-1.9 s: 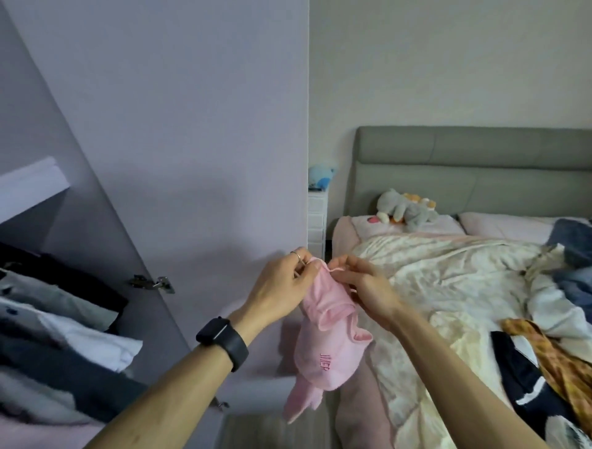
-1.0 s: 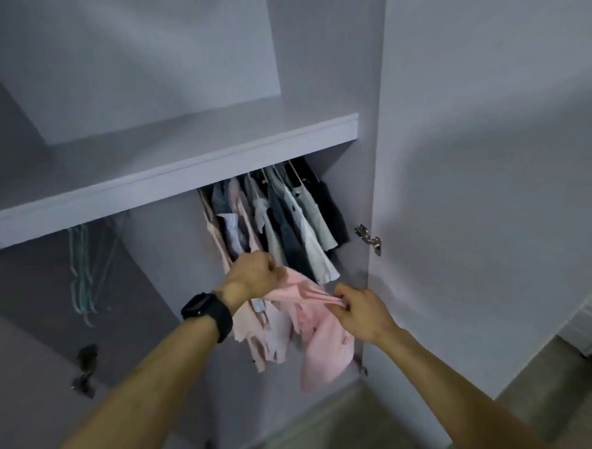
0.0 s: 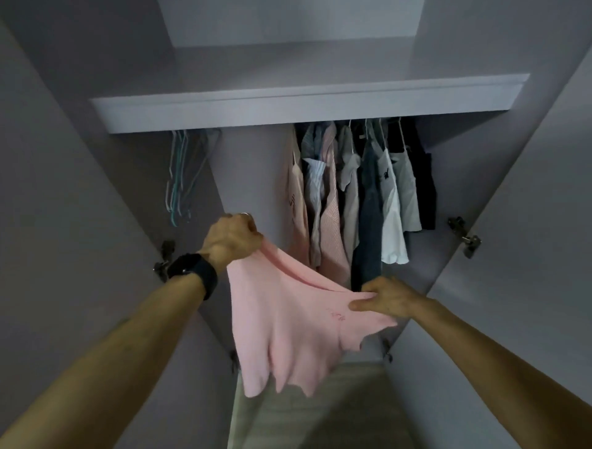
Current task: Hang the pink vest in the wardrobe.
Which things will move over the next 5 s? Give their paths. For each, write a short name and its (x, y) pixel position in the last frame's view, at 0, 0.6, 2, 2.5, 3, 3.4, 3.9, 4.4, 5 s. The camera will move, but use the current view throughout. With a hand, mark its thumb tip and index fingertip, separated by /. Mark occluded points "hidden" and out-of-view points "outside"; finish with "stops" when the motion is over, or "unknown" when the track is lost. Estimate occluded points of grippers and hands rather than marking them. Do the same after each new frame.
pink sleeveless vest: (291, 319) (273, 310) (228, 332) (155, 299) (150, 303) (142, 311) (145, 321) (147, 315) (236, 326)
light blue wire hanger: hidden hidden hidden hidden (182, 172) (180, 168) (180, 182) (216, 163) (263, 231)
left hand: (258, 235)/(256, 234) (209, 249)/(203, 256) (148, 245)/(135, 248) (92, 228)/(96, 209) (103, 227)/(102, 199) (99, 230)/(99, 205) (99, 236)/(99, 204) (97, 236)/(98, 215) (221, 263)/(218, 240)
right hand: (348, 307)/(371, 308) (339, 291)/(337, 288) (258, 248)/(266, 248) (195, 212)/(196, 207) (170, 202)/(172, 204) (177, 192)/(180, 202) (178, 205)/(176, 204) (219, 174)/(219, 179) (334, 249)/(356, 275)

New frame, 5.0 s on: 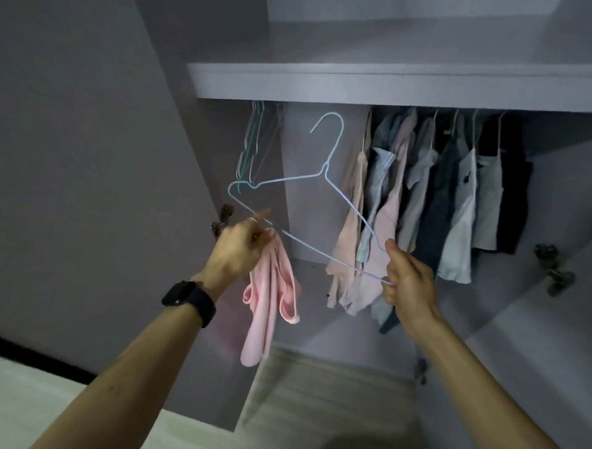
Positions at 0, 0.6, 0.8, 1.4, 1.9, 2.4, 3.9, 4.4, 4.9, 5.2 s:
pink sleeveless vest: (270, 292) (348, 339) (348, 343) (328, 309) (356, 296) (346, 277) (353, 295) (369, 293) (354, 306) (344, 323)
light blue wire hanger: (314, 208) (324, 294) (357, 300) (443, 234) (412, 196) (394, 255) (372, 191) (375, 203) (374, 218) (347, 229)
left hand: (270, 230)/(272, 208) (321, 268)/(334, 261) (330, 269)/(328, 270) (334, 239)/(331, 234) (334, 212)/(332, 210) (294, 165)/(292, 165) (306, 187)/(302, 182) (292, 220)/(299, 216) (298, 229)/(302, 223) (349, 217)/(344, 221)
right hand: (385, 244)/(402, 276) (394, 263)/(360, 275) (364, 282)/(346, 284) (473, 240)/(483, 265) (446, 222)/(445, 241) (433, 255)/(439, 274) (379, 153)/(399, 179) (379, 164)/(399, 190) (384, 182)/(400, 206) (348, 195)/(357, 211)

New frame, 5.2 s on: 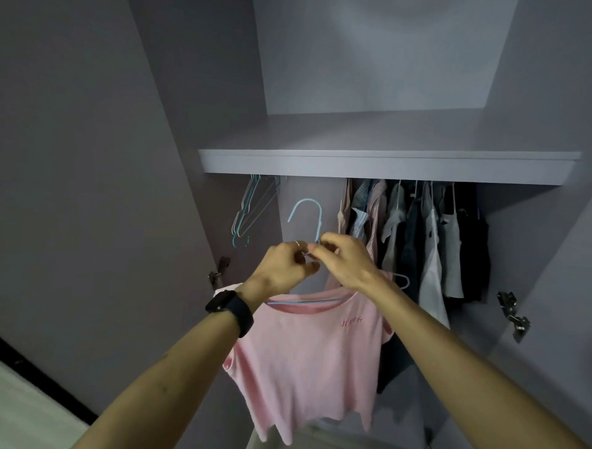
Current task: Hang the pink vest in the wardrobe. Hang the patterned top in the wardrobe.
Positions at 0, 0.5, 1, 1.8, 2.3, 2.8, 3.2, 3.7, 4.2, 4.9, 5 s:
pink sleeveless vest: (310, 356) (291, 360) (309, 353) (281, 368) (306, 360) (294, 302) (302, 269) (315, 257) (322, 258) stops
light blue wire hanger: (313, 273) (287, 266) (289, 277) (287, 278) (288, 266) (296, 237) (319, 216) (328, 202) (330, 206) stops
left hand: (315, 264)/(310, 266) (299, 238)/(295, 257) (295, 246)/(294, 262) (302, 253)/(291, 267) (241, 217)/(240, 181) (247, 177)/(240, 149) (259, 175)/(245, 147) (255, 175)/(241, 148) (259, 179)/(242, 151) (333, 315)/(338, 284) (350, 337)/(357, 307)
right hand: (312, 245)/(320, 258) (357, 269)/(356, 281) (381, 273)/(380, 279) (348, 303)/(348, 302) (309, 294)/(311, 300) (297, 263)/(294, 265) (319, 240)/(315, 241) (323, 218)/(324, 220) (317, 236)/(322, 232) (374, 324)/(372, 313) (390, 353)/(389, 343)

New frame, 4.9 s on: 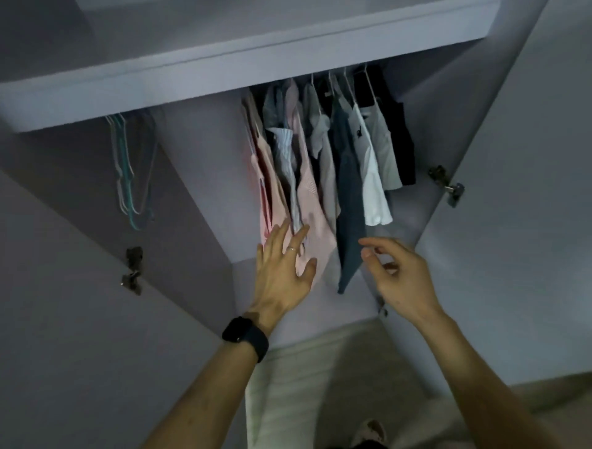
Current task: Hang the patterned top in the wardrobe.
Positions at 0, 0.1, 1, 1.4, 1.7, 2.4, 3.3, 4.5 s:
cream top with blue crochet pattern: hidden hidden outside outside outside outside outside (416, 314)
left hand: (312, 259)/(304, 224) (334, 272)/(328, 239) outside outside outside outside outside (414, 245)/(413, 238)
right hand: (366, 251)/(359, 241) (384, 271)/(378, 261) outside outside outside outside outside (510, 233)/(505, 268)

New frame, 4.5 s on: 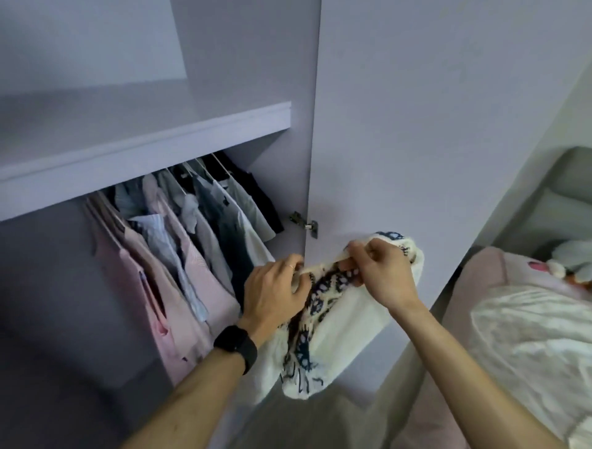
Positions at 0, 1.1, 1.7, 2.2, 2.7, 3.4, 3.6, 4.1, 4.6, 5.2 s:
cream top with blue crochet pattern: (328, 319) (244, 303) (221, 346) (204, 382) (202, 423) (179, 418) outside outside outside outside
white wire hanger: hidden hidden hidden hidden hidden hidden hidden outside outside (135, 338)
left hand: (301, 273)/(298, 268) (163, 291)/(163, 285) (112, 333)/(109, 332) (123, 389)/(115, 408) (157, 365)/(152, 357) (64, 396)/(35, 403) outside outside outside outside
right hand: (351, 239)/(358, 262) (287, 242)/(280, 242) (251, 256)/(259, 260) (238, 319)/(233, 310) (174, 357)/(159, 357) (156, 311)/(139, 312) (112, 336)/(92, 335) outside outside (186, 324)/(228, 329)

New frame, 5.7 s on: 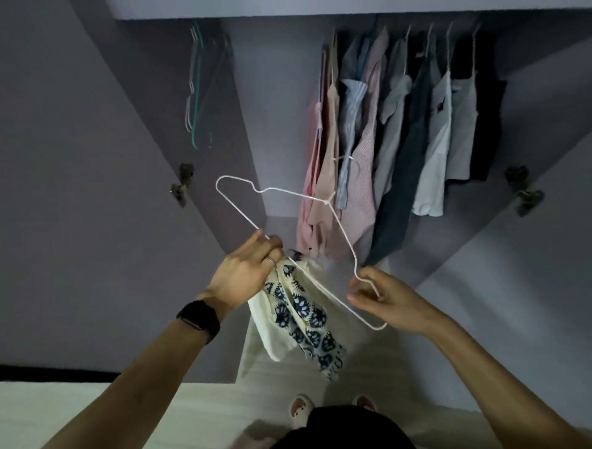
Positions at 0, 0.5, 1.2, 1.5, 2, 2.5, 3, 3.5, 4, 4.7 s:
cream top with blue crochet pattern: (296, 310) (305, 325) (351, 296) (351, 277) (353, 252) (354, 265) (328, 275) (350, 265) (332, 249) (298, 243)
white wire hanger: (305, 236) (359, 273) (365, 251) (427, 227) (436, 227) (427, 251) (411, 261) (369, 240) (361, 213) (313, 214)
left hand: (265, 258)/(278, 252) (309, 288)/(323, 284) (345, 235)/(339, 241) (299, 238)/(291, 237) (264, 221)/(269, 217) (283, 222)/(290, 222) (311, 202)/(309, 209) (376, 223)/(377, 223) (333, 189)/(354, 181) (290, 183)/(315, 172)
right hand: (348, 295)/(352, 295) (356, 217)/(357, 239) (351, 248)/(356, 247) (419, 208)/(422, 219) (426, 204)/(432, 213) (423, 229)/(432, 240) (424, 244)/(420, 256) (382, 230)/(375, 243) (370, 217)/(352, 209) (352, 203)/(353, 199)

